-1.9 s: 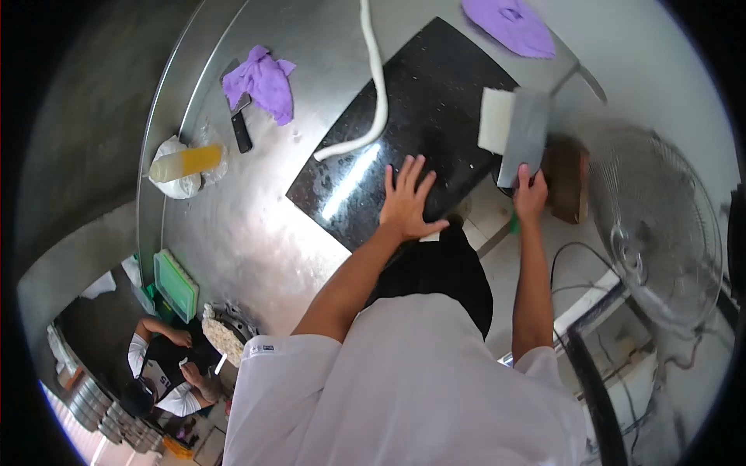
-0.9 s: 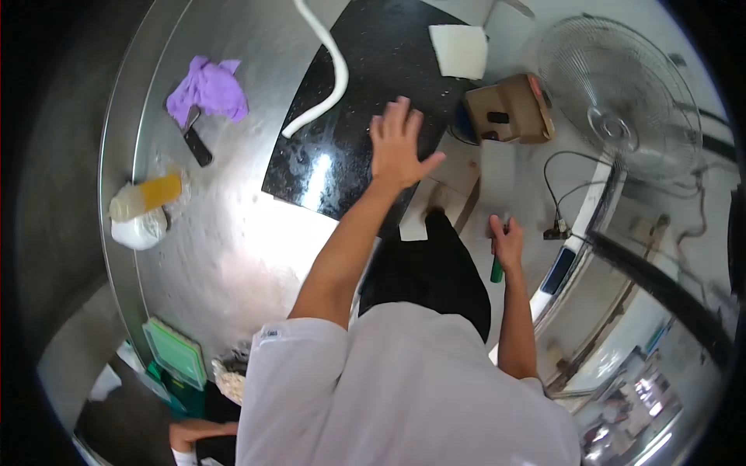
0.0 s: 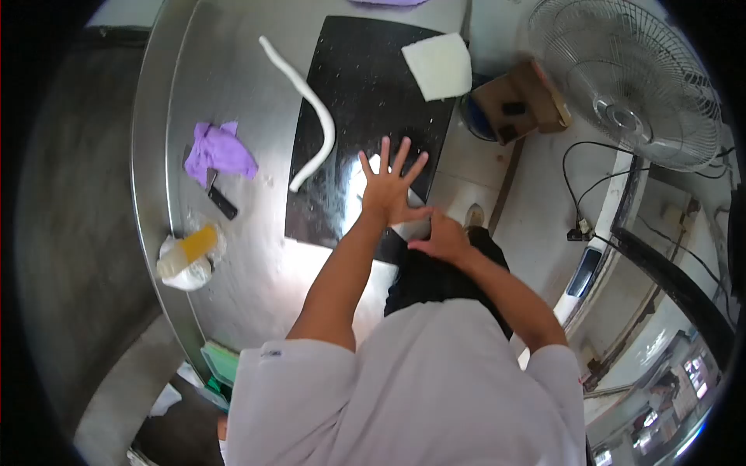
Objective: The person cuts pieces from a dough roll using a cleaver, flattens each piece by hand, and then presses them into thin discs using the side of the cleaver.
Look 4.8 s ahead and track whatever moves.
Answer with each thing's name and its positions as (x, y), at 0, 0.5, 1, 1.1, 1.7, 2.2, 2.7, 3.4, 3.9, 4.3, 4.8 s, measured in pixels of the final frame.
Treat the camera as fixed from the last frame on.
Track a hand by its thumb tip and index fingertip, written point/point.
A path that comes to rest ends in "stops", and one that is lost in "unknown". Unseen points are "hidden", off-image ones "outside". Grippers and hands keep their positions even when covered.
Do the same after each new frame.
cleaver with green handle: (408, 224) (410, 226) (416, 224) (423, 210) (421, 173) (418, 170) (417, 181) (416, 166) (409, 178) (434, 137) (478, 194)
left hand: (427, 206)/(424, 149) (435, 220)/(444, 166) (438, 209)/(446, 161) (442, 204)/(448, 156) (436, 165)/(420, 113) (430, 159)/(423, 109) (432, 176)/(421, 122) (434, 158)/(433, 105) (427, 179)/(441, 132) (399, 174)/(426, 158) (403, 181)/(408, 178)
right hand: (410, 239)/(427, 202) (413, 241)/(431, 211) (424, 233)/(438, 202) (427, 237)/(444, 204) (439, 204)/(444, 162) (440, 204)/(443, 161) (445, 216)/(442, 175) (432, 202)/(441, 160) (421, 216)/(439, 182) (440, 175)/(448, 149) (482, 226)/(492, 207)

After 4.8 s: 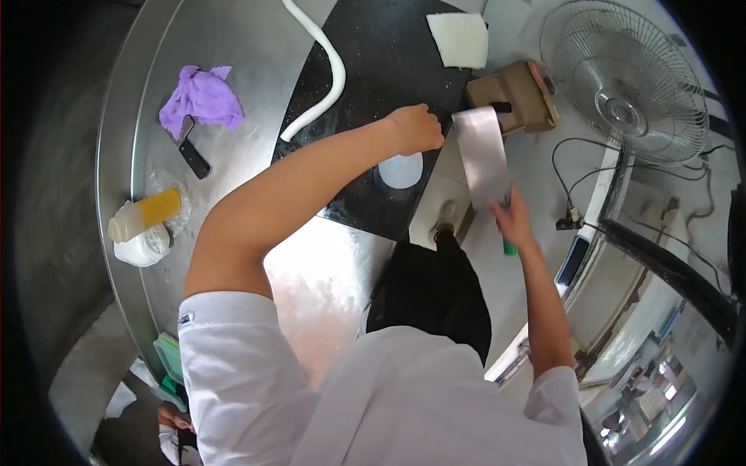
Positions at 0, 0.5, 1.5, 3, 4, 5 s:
cleaver with green handle: (484, 167) (400, 231) (422, 117) (347, 132) (360, 167) (464, 111)
long white dough roll: (335, 58) (335, 58) (335, 58) (284, 100) (289, 95) (289, 95)
white dough piece: (401, 169) (392, 170) (357, 15) stops
white dough piece: hidden hidden hidden hidden (295, 218) (398, 169)
left hand: (410, 142)/(416, 141) (388, 165)/(405, 150) (347, 17)/(333, 12) (315, 209)/(299, 200) (299, 212)/(289, 213) (387, 164)/(379, 143)
right hand: (488, 199)/(497, 182) (419, 259)/(426, 230) (456, 131)/(455, 113) (390, 127)/(393, 114) (392, 176)/(395, 158) (486, 140)/(485, 127)

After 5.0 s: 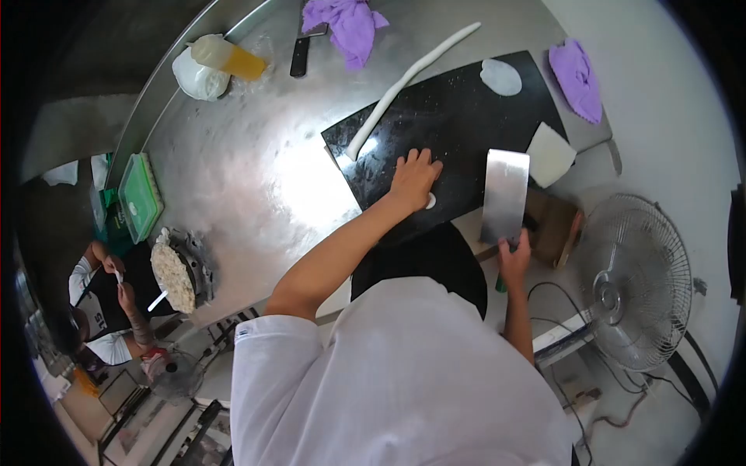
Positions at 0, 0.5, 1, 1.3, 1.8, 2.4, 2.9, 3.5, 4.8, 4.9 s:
cleaver with green handle: (505, 204) (490, 235) (461, 280) (479, 274) (548, 230) (544, 175) (560, 218) (513, 290) (522, 269) (499, 296)
left hand: (425, 191)/(433, 174) (424, 201)/(433, 192) (429, 197)/(440, 181) (442, 191)/(454, 165) (476, 203)/(478, 163) (472, 216)/(471, 185) (473, 206)/(474, 175) (475, 202)/(474, 168) (470, 193)/(461, 159) (453, 153)/(437, 125)
right hand: (501, 235)/(508, 227) (472, 269)/(482, 259) (433, 305)/(446, 299) (452, 298)/(459, 299) (529, 244)/(527, 244) (542, 189)/(540, 196) (544, 224)/(533, 230) (509, 293)/(492, 298) (524, 255)/(510, 266) (511, 280)/(498, 288)

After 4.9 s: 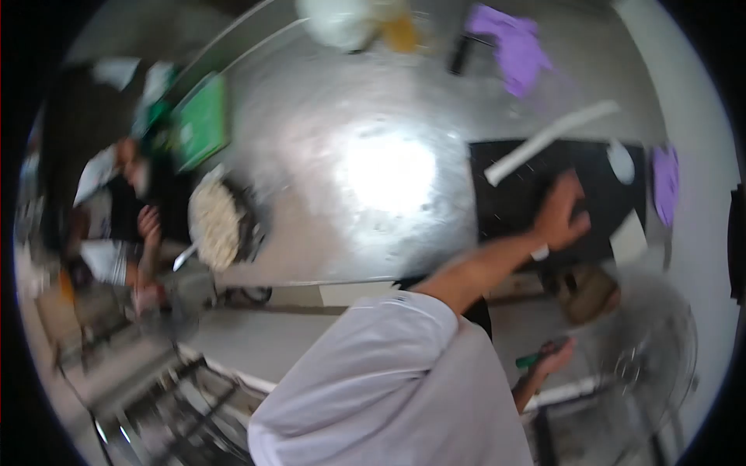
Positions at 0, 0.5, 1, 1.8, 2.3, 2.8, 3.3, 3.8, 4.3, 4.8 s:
cleaver with green handle: (559, 348) (531, 356) (537, 257) (563, 238) (562, 247) (551, 249) (547, 255) (549, 259) (553, 253) (576, 251)
left hand: (586, 221)/(580, 190) (573, 262)/(584, 230) (550, 263)/(574, 227) (573, 250)/(607, 225) (571, 255)/(607, 239) (556, 266)/(594, 250) (551, 273)/(590, 247) (559, 273)/(594, 247) unknown
right hand: (574, 338)/(560, 341) (514, 363)/(503, 365) (527, 287)/(548, 282) (541, 264)/(564, 264) (535, 266)/(556, 268) (525, 273)/(550, 267) (525, 281)/(548, 276) (530, 285)/(553, 277) (542, 285)/(565, 274) (560, 282)/(580, 265)

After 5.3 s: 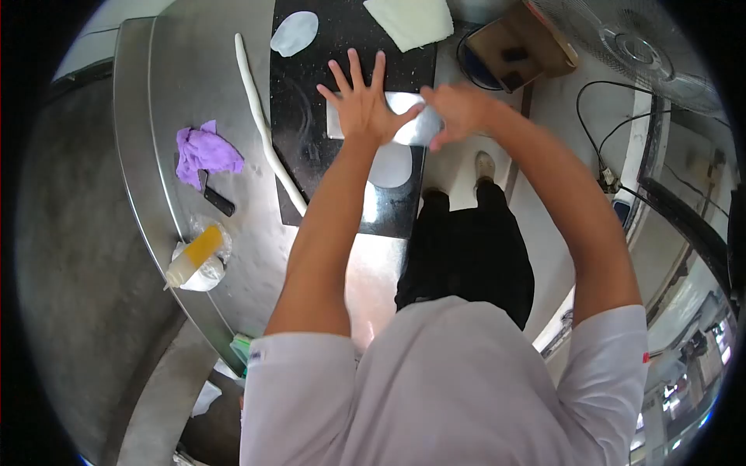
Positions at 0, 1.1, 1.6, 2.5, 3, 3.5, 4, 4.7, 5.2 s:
cleaver with green handle: (399, 118) (389, 104) (408, 47) (393, 168) (388, 171) (391, 119) (385, 112) stops
white dough piece: (390, 165) (390, 165) (390, 165) (355, 109) (331, 73) (300, 39) (305, 37) (310, 41) (316, 42)
left hand: (419, 102)/(378, 48) (412, 97)/(403, 41) (400, 84)/(389, 39) (376, 170)/(386, 157) (325, 75)/(319, 57) (279, 30)/(263, 16) (282, 31)/(271, 21) (296, 17)/(293, 9) (295, 23)/(297, 14)
right hand: (434, 141)/(430, 98) (419, 144)/(436, 98) (424, 92)/(439, 64) (409, 190)/(412, 165) (421, 185)/(429, 161) (429, 121)/(436, 101) (425, 109)/(430, 90) stops

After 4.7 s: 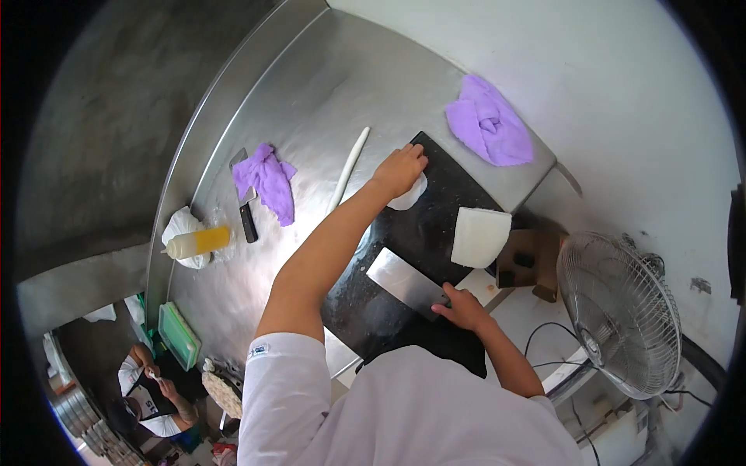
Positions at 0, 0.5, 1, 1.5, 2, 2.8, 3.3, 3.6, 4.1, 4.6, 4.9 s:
cleaver with green handle: (410, 285) (412, 285) (425, 279) (439, 254) (416, 263) (348, 291) (317, 302) (314, 297) (433, 325) (446, 342) (476, 326)
long white dough roll: (344, 181) (344, 181) (344, 181) (344, 181) (344, 181) (344, 181) (336, 212) (328, 221) stops
white dough piece: (408, 193) (410, 195) (414, 191) (338, 249) (207, 345) (175, 352) (175, 352) (175, 352) hidden hidden hidden
white dough piece: hidden hidden hidden hidden hidden hidden (306, 302) (304, 298) (363, 331) (377, 326) hidden
left hand: (416, 171)/(420, 162) (411, 174)/(418, 166) (412, 175)/(420, 166) (319, 266)/(318, 256) (193, 354)/(194, 353) (262, 317)/(256, 310) (306, 305)/(301, 300) (306, 299)/(298, 295) (364, 333)/(364, 329) (381, 320)/(383, 292) (416, 322)/(402, 288)
right hand: (434, 305)/(447, 292) (435, 305)/(446, 291) (442, 303)/(452, 287) (456, 279)/(460, 266) (429, 291)/(433, 275) (366, 323)/(371, 309) (346, 319)/(345, 312) (340, 312)/(338, 302) (426, 351)/(435, 346) (438, 365)/(446, 361) (471, 336)/(471, 331)

